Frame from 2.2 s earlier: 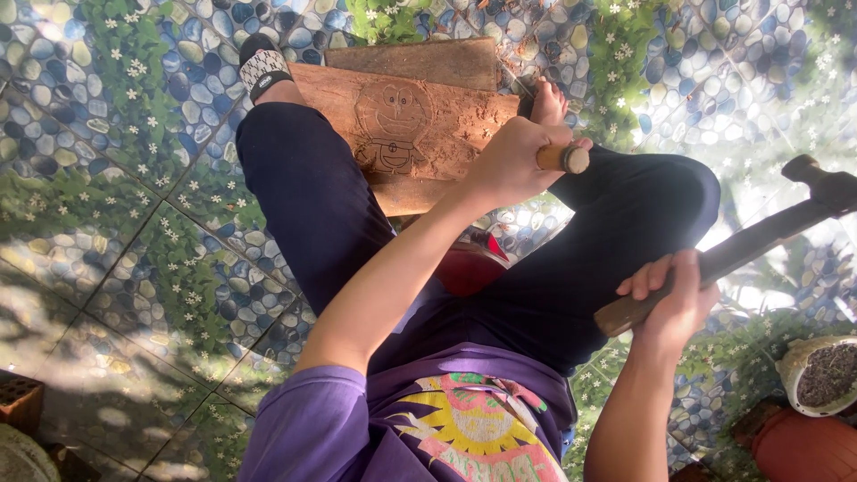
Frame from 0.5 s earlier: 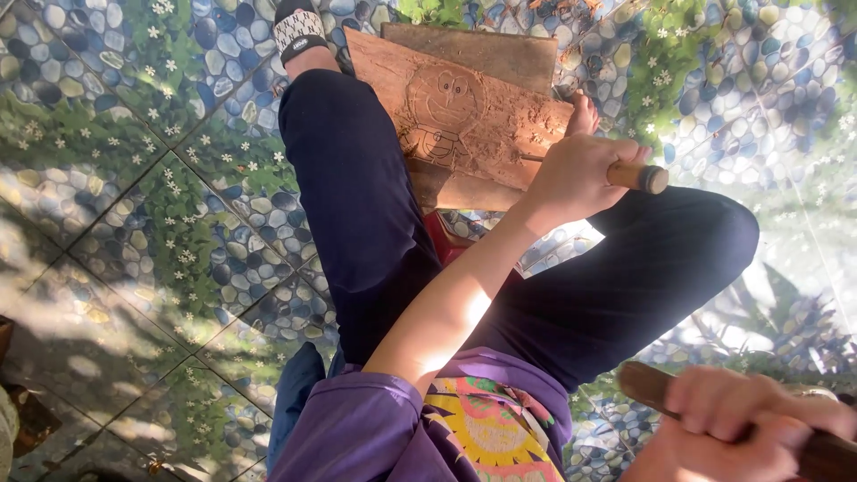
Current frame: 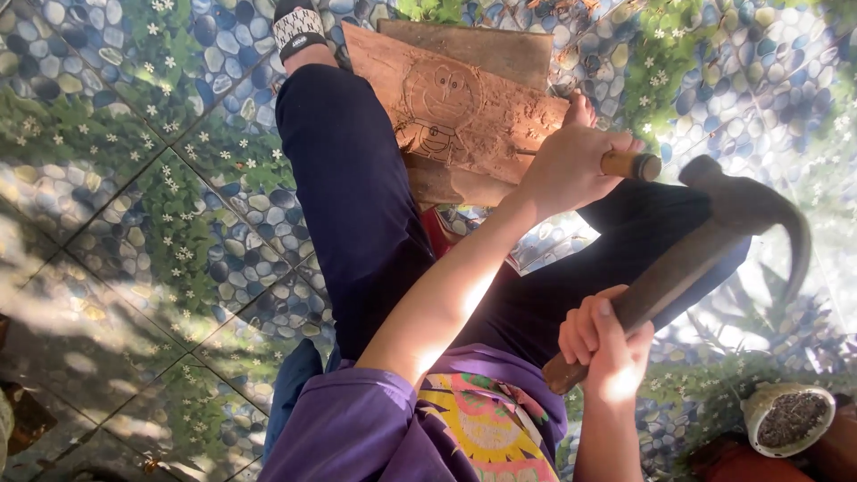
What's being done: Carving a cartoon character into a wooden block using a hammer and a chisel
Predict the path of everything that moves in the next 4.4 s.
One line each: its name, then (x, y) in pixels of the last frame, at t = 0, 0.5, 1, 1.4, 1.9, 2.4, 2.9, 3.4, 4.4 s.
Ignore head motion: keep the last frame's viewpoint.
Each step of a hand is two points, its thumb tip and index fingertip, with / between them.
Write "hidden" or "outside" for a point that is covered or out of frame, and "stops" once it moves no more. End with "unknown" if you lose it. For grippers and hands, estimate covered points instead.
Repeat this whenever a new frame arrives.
claw hammer with dark wooden handle: (683, 264) (753, 269) (719, 231) (760, 198) outside (756, 197) (712, 182) (729, 192) (776, 192)
chisel with orange wooden handle: (605, 162) (516, 57) (603, 86) (635, 107) (636, 109) (631, 111) (602, 100) (609, 127) (619, 137)
left hand: (635, 154)/(608, 172) (563, 42)/(531, 89) (660, 92)/(599, 115) (661, 95)/(628, 131) (659, 85)/(608, 134) (657, 84)/(606, 136) (626, 60)/(583, 126) (637, 85)/(589, 151) (641, 103)/(582, 158)
right hand: (599, 300)/(596, 317) (673, 287)/(664, 313) (650, 261)/(637, 279) (742, 240)/(678, 264) outside/(782, 268) (754, 240)/(703, 276) (713, 226)/(649, 263) (741, 238)/(665, 274) (768, 239)/(695, 271)

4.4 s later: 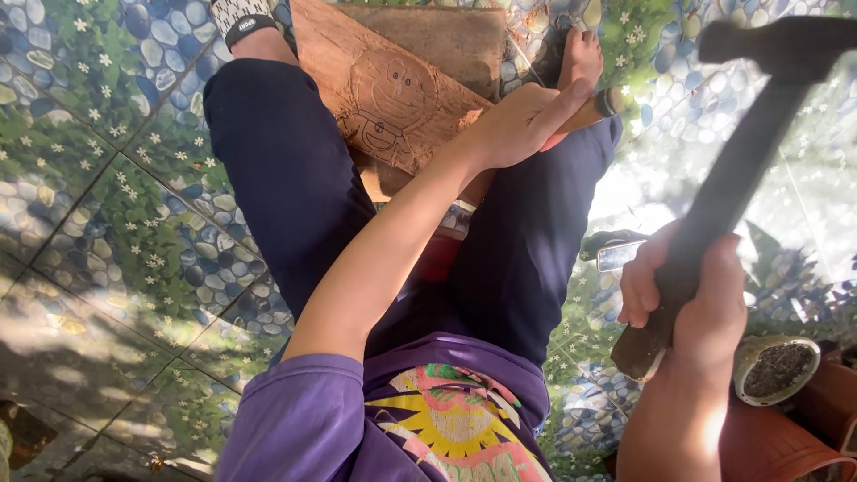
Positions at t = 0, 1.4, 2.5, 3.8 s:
claw hammer with dark wooden handle: (732, 181) (634, 194) (627, 157) (448, 50)
chisel with orange wooden handle: (568, 122) (554, 106) (401, 90) (385, 103)
left hand: (586, 83)/(534, 144) (569, 60)/(526, 133) (401, 48)/(419, 104) (403, 68)/(410, 117)
right hand: (723, 234)/(650, 267) (631, 241)/(583, 273) (635, 173)/(586, 199) (482, 108)/(503, 75)

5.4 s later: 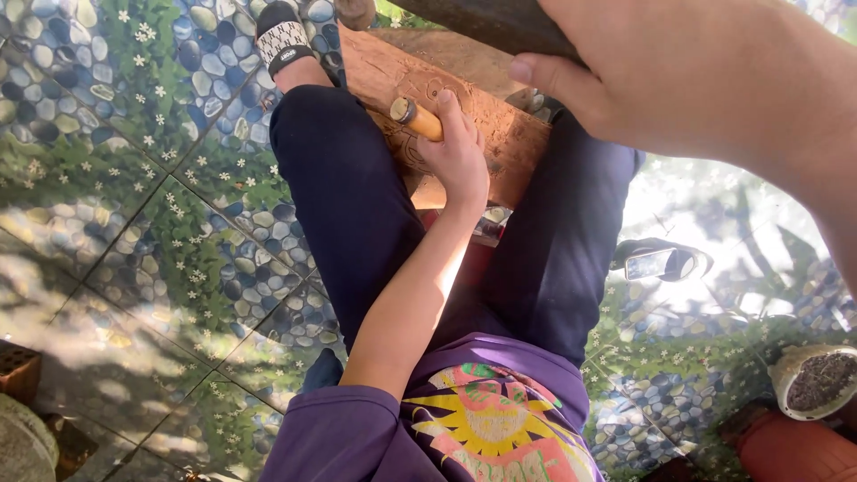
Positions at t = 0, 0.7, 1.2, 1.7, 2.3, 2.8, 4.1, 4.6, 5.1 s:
claw hammer with dark wooden handle: hidden (465, 86) (487, 87) (848, 44) (680, 64) (596, 99) (612, 80) (619, 81) (619, 83)
chisel with orange wooden handle: (433, 129) (445, 127) (450, 140) (479, 86) (505, 157) (503, 171) (525, 153) (536, 183) (556, 222)
wooden board with carved cartoon character: (490, 129) (490, 129) (490, 129) (490, 129) (490, 129) (466, 100) (465, 92) stops
left hand: (446, 92)/(454, 138) (467, 106)/(462, 138) (484, 105)/(472, 144) (530, 59)/(507, 109) (522, 170)/(505, 162) (506, 177)/(511, 159) (524, 160)/(561, 91) (535, 188)/(562, 143) (547, 229)/(557, 212)

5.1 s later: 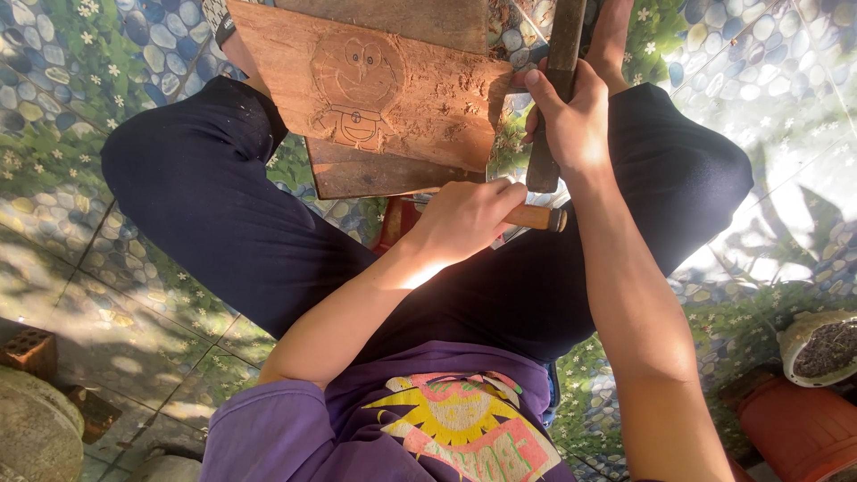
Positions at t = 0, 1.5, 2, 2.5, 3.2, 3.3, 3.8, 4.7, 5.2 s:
claw hammer with dark wooden handle: (564, 54) (546, 52) (536, 53) (528, 54) (528, 52) (529, 54) (549, 18) (533, 1) (537, 2)
chisel with orange wooden handle: (506, 213) (450, 142) (451, 134) (456, 138) (464, 160) (466, 161) (268, 59) (166, 30) (177, 44)
wooden board with carved cartoon character: (372, 83) (373, 81) (382, 81) (382, 84) (379, 77) (379, 79) (400, 72) (391, 66) (384, 63)
left hand: (499, 220)/(506, 204) (452, 144)/(448, 140) (454, 144)/(448, 132) (443, 160)/(442, 140) (462, 167)/(469, 115) (465, 168)/(471, 118) (272, 64)/(324, 88) (134, 26)/(210, 38) (166, 25)/(208, 34)
right hand: (530, 70)/(540, 78) (512, 80)/(526, 88) (507, 75)/(519, 94) (493, 79)/(516, 100) (496, 73)/(524, 94) (498, 77)/(526, 96) (511, 50)/outside (512, 43)/(523, 64) (515, 45)/(522, 66)

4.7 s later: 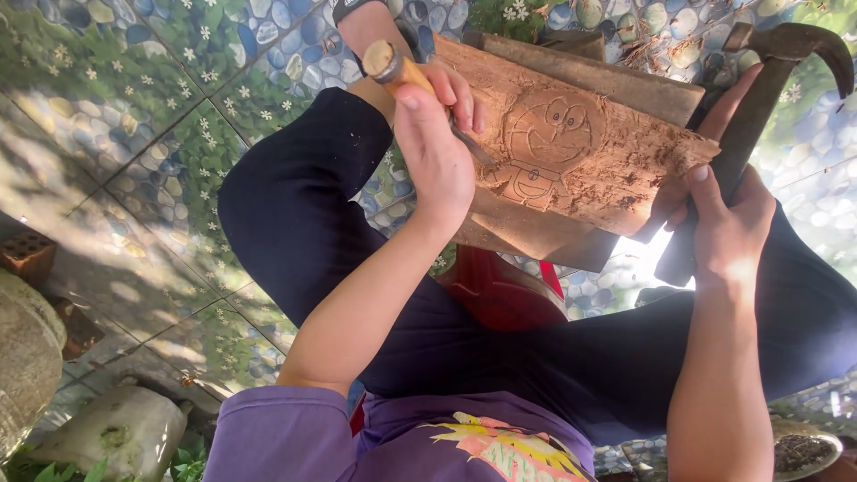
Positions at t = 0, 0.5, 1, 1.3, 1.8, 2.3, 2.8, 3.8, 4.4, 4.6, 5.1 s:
claw hammer with dark wooden handle: (741, 134) (747, 139) (753, 202) (618, 246) (627, 242) (634, 233) (633, 232) (625, 243) (764, 374) (714, 388) outside
chisel with orange wooden handle: (423, 94) (424, 106) (359, 214) (341, 350) outside (431, 179) (471, 144) (540, 155) (561, 183) (572, 194) (584, 197)
left hand: (407, 92)/(451, 104) (431, 94)/(452, 100) (401, 196)/(417, 227) (432, 441)/(425, 427) outside (463, 127)/(449, 186) (535, 105)/(493, 153) (607, 129)/(546, 177) (622, 186)/(580, 204) (620, 202)/(607, 212) (631, 209)/(613, 208)
right hand: (698, 163)/(696, 183) (703, 168)/(696, 187) (674, 248)/(690, 244) (588, 289)/(595, 274) (591, 273)/(599, 272) (591, 266)/(597, 271) (592, 265)/(596, 267) (587, 272)/(584, 275) (653, 431)/(660, 423) (622, 426)/(614, 443) (652, 460)/(654, 462)

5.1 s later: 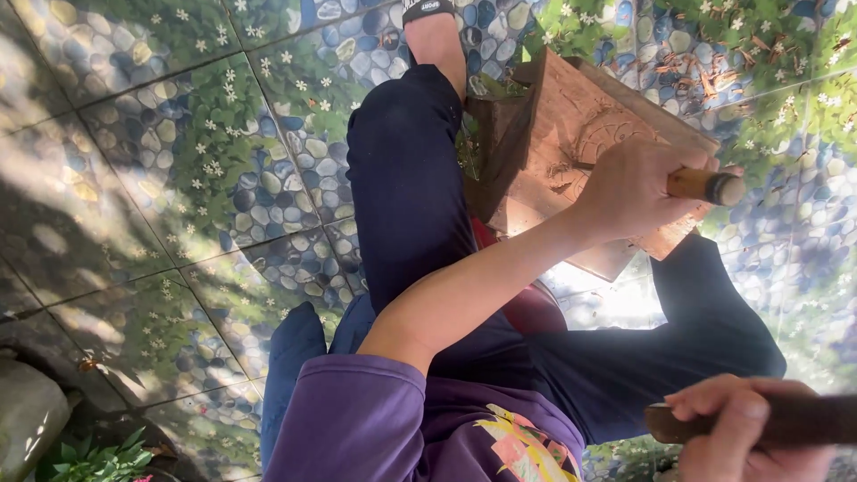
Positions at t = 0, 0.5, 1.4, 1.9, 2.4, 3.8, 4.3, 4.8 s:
claw hammer with dark wooden handle: (823, 420) (729, 296) (811, 388) (815, 393) (812, 384) (835, 475) (753, 372) (725, 341)
chisel with orange wooden handle: (669, 182) (683, 191) (604, 80) (624, 110) (606, 90) (661, 205) stops
left hand: (711, 194)/(695, 192) (713, 193)/(698, 193) (667, 69)/(657, 70) (686, 100)/(625, 125) (667, 84)/(651, 88) (693, 211)/(680, 219) (698, 212)/(685, 221) (699, 210)/(679, 217)
right hand: (739, 381)/(727, 393) (656, 332)/(649, 337) (737, 392)/(721, 378) (746, 394)/(727, 380) (736, 389)/(720, 375) (724, 413)/(703, 420) (655, 379)/(633, 387) (640, 347)/(629, 358)

